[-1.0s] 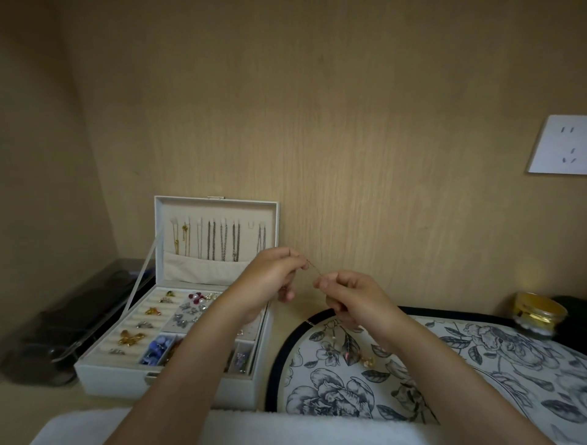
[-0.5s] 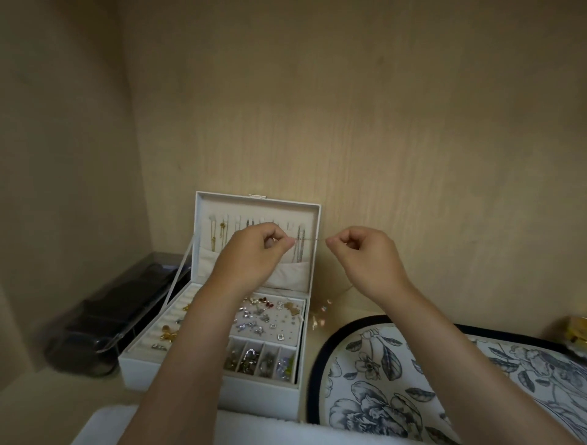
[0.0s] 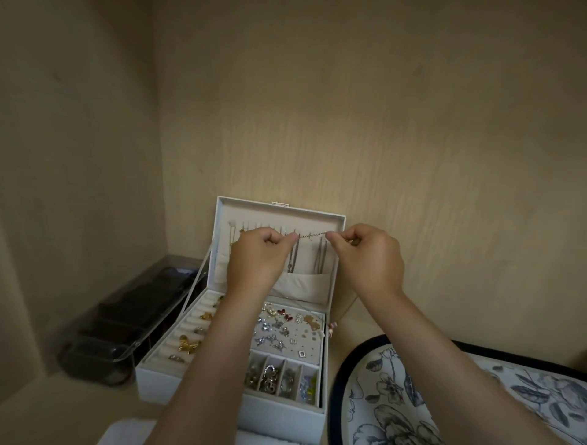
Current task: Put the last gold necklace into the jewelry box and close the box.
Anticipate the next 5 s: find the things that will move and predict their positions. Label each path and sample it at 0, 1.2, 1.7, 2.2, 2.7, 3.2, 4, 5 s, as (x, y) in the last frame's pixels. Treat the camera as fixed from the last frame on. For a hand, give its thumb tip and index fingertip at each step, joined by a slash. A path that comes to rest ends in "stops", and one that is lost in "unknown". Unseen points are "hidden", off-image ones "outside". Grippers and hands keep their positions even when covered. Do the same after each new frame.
gold necklace with charms: (326, 275) (317, 278) (334, 286) (328, 284) (304, 262) (297, 266) (311, 254) hidden
white jewelry box lid: (279, 252) (279, 252) (279, 252) (279, 252) (279, 252) (279, 252) (276, 251) (260, 320)
left hand: (294, 231)/(287, 250) (311, 266)/(321, 265) (329, 287)/(342, 287) (331, 272)/(335, 272) (297, 255)/(299, 244) (292, 279)/(291, 271) (284, 252)/(288, 230) (228, 328)/(235, 284)
right hand: (331, 230)/(338, 244) (312, 288)/(313, 298) (334, 289)/(341, 308) (329, 292)/(329, 306) (309, 247)/(306, 265) (305, 250)/(300, 258) (324, 240)/(321, 218) (298, 345)/(284, 303)

